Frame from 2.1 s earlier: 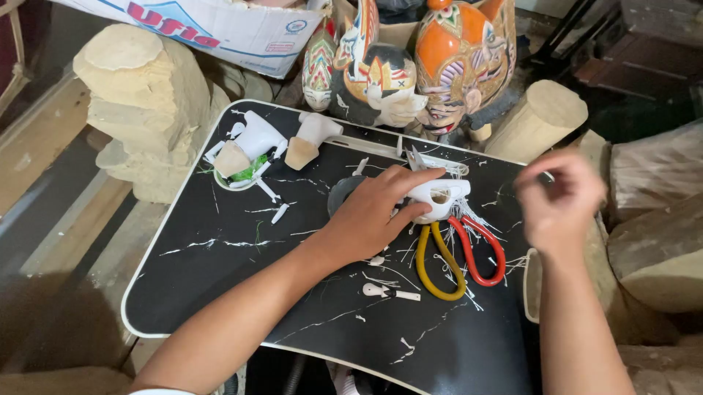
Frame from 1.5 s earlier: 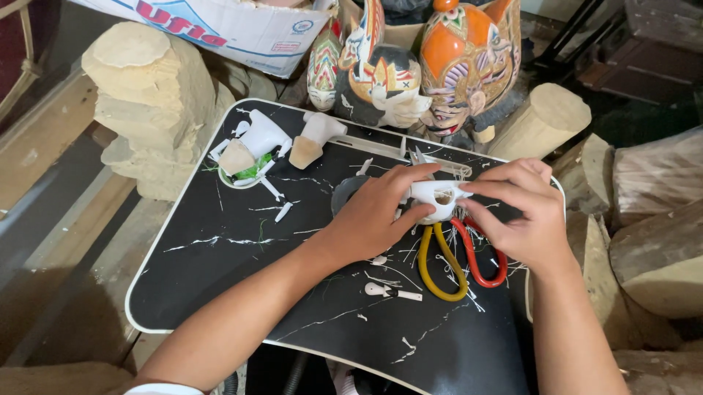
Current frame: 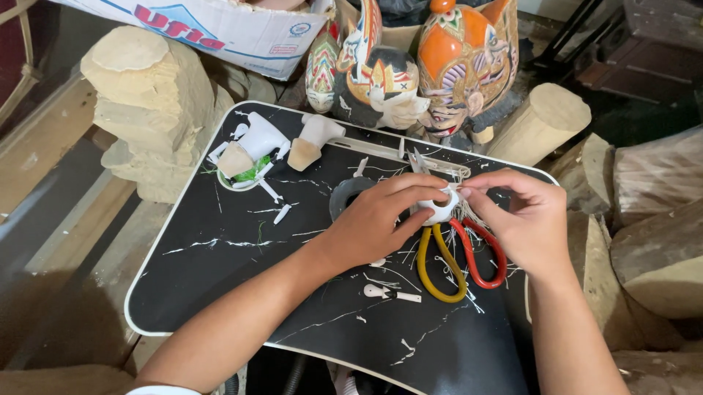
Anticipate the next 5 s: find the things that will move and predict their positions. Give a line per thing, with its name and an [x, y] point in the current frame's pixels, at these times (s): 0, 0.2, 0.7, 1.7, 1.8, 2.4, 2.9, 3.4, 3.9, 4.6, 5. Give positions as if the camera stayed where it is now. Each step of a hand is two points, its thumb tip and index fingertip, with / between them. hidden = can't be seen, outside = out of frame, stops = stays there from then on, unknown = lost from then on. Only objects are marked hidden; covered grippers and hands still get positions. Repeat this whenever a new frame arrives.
white wooden puppet torso: [440, 205] [440, 205] [425, 205] [429, 206] [428, 207] [426, 209] stops
left hand: [432, 210]/[446, 196] [431, 210]/[446, 193] [425, 198]/[438, 187] [424, 190]/[427, 189] [423, 191]/[427, 189] [424, 187]/[423, 193] [427, 185]/[422, 187] stops
right hand: [462, 194]/[464, 183] [461, 195]/[464, 186] [436, 205]/[436, 207] [438, 190]/[441, 181] [438, 189]/[441, 185] [440, 193]/[437, 189] [437, 193]/[437, 187] [435, 191]/[437, 186] stops

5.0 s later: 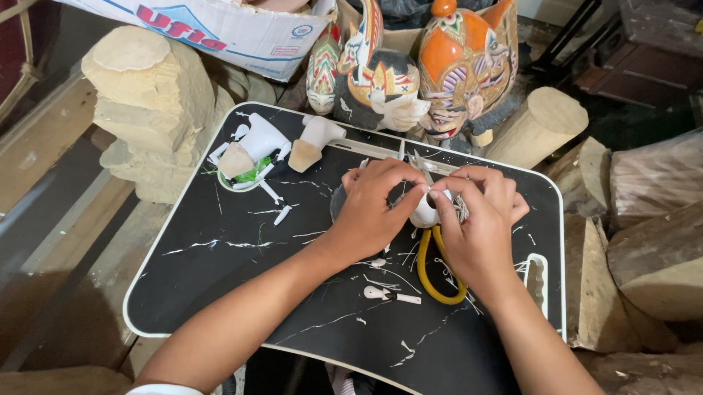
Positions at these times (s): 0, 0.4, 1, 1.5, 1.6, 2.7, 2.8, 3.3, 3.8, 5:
white wooden puppet torso: [424, 213] [421, 212] [423, 212] [429, 210] [431, 210] [433, 206] [436, 204] [430, 211] stops
left hand: [424, 189]/[426, 184] [422, 186]/[426, 183] [423, 188]/[429, 186] [430, 197]/[432, 185] [431, 200]/[434, 185] [431, 197]/[433, 190] [432, 198]/[431, 191] [432, 197]/[433, 194] [433, 197]/[432, 192] [433, 195]/[435, 197]
right hand: [431, 194]/[435, 189] [433, 192]/[435, 190] [436, 193]/[437, 192] [442, 190]/[440, 189] [445, 187]/[444, 186] [452, 188]/[453, 184] [443, 202]/[451, 170] [443, 200]/[437, 190] [442, 198]/[439, 187] [448, 192]/[455, 203]

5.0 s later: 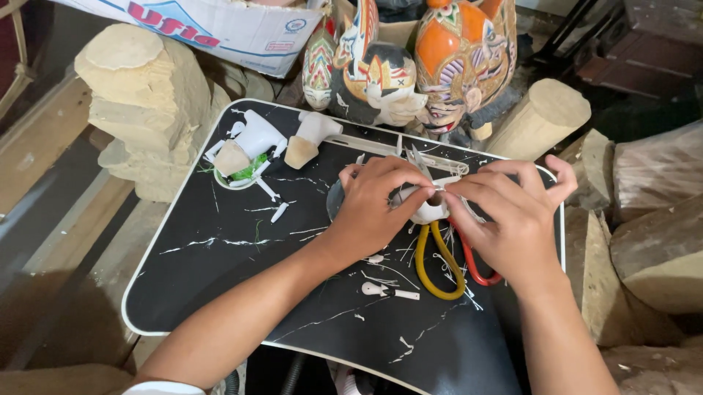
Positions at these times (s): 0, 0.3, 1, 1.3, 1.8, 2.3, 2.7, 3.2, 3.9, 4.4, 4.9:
right hand: [444, 186]/[451, 198] [442, 193]/[449, 189] [447, 188]/[452, 202] [458, 188]/[460, 190] [454, 189]/[461, 189] [452, 186]/[453, 183] [441, 196]/[448, 179] [453, 189]/[454, 186] [453, 190]/[460, 190] [452, 190]/[454, 174] [450, 192]/[448, 185]

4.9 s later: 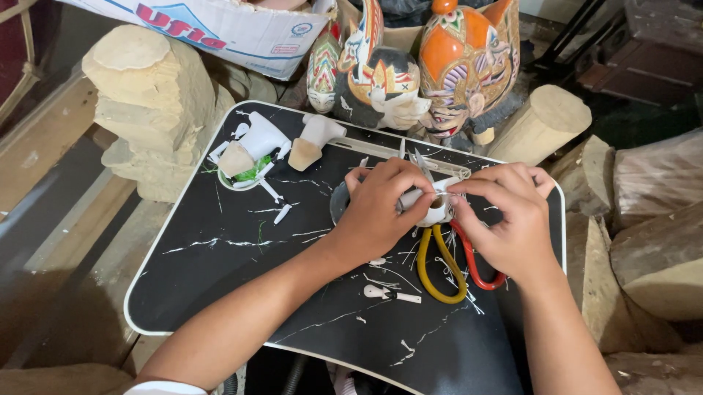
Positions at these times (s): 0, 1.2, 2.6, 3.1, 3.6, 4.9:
small white jointed puppet arm: hidden hidden [398, 230] [404, 227] [414, 232] [408, 223]
left hand: [432, 195]/[430, 191] [432, 196]/[431, 192] [413, 196]/[414, 179] [421, 195]/[418, 192] [413, 201]/[417, 198] [406, 187]/[415, 187]
right hand: [453, 196]/[451, 189] [453, 198]/[455, 196] [471, 176]/[471, 172] [479, 172]/[476, 168] [483, 171]/[482, 168] [469, 180]/[469, 178]

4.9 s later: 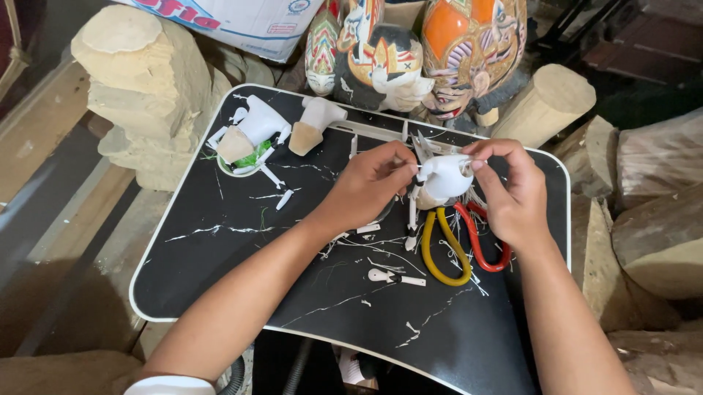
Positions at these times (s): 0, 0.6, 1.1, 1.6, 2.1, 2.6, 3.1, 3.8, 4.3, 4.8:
white wooden puppet torso: [444, 180] [445, 183] [443, 189] [441, 192] [444, 189] [447, 191] [447, 192] [442, 196] [454, 190] [451, 190]
small white jointed puppet arm: [413, 206] [405, 200] [407, 187] [418, 180] [413, 174] [412, 175] [409, 176] [412, 172] stops
left hand: [411, 169]/[419, 170] [416, 169]/[423, 165] [407, 166]/[412, 170] [409, 170]/[415, 173] [409, 166]/[407, 169] [406, 165]/[403, 170] [405, 163]/[401, 168] [420, 177]/[418, 177] [405, 157]/[408, 158] [407, 154]/[411, 147]
right hand: [475, 161]/[475, 160] [469, 165]/[470, 164] [448, 193]/[462, 157] [427, 211]/[439, 162] [428, 196]/[442, 163] [429, 195]/[440, 167] [429, 197]/[441, 164] [425, 186]/[431, 181] [445, 175]/[452, 171] [460, 166]/[466, 163]

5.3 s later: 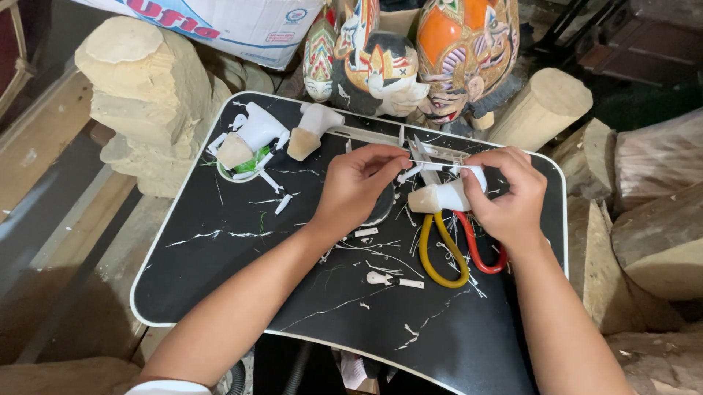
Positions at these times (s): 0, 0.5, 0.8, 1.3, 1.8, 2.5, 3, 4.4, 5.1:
white wooden puppet torso: [446, 193] [442, 193] [442, 193] [442, 191] [446, 201] [450, 207] [435, 211] [427, 197] [421, 204]
scissors with red and yellow handles: [448, 217] [448, 217] [448, 217] [446, 216] [450, 225] [469, 224] [481, 225] [524, 199] [440, 176]
small white jointed puppet arm: [412, 171] [425, 161] [423, 162] [421, 161] [423, 167] [420, 167] [412, 167] hidden hidden
left hand: [405, 158]/[408, 149] [410, 168]/[412, 158] [410, 172]/[411, 161] [408, 169]/[406, 147] [409, 170]/[405, 151] [410, 172]/[406, 160] [409, 171]/[401, 160] [406, 166]/[394, 151] [413, 176]/[411, 157]
right hand: [464, 167]/[470, 165] [468, 165]/[464, 159] [483, 163]/[478, 153] [449, 250]/[472, 229] [451, 253]/[480, 241] [482, 260]/[502, 229] [495, 258]/[525, 235] [519, 217]/[549, 223] [422, 185]/[453, 172]

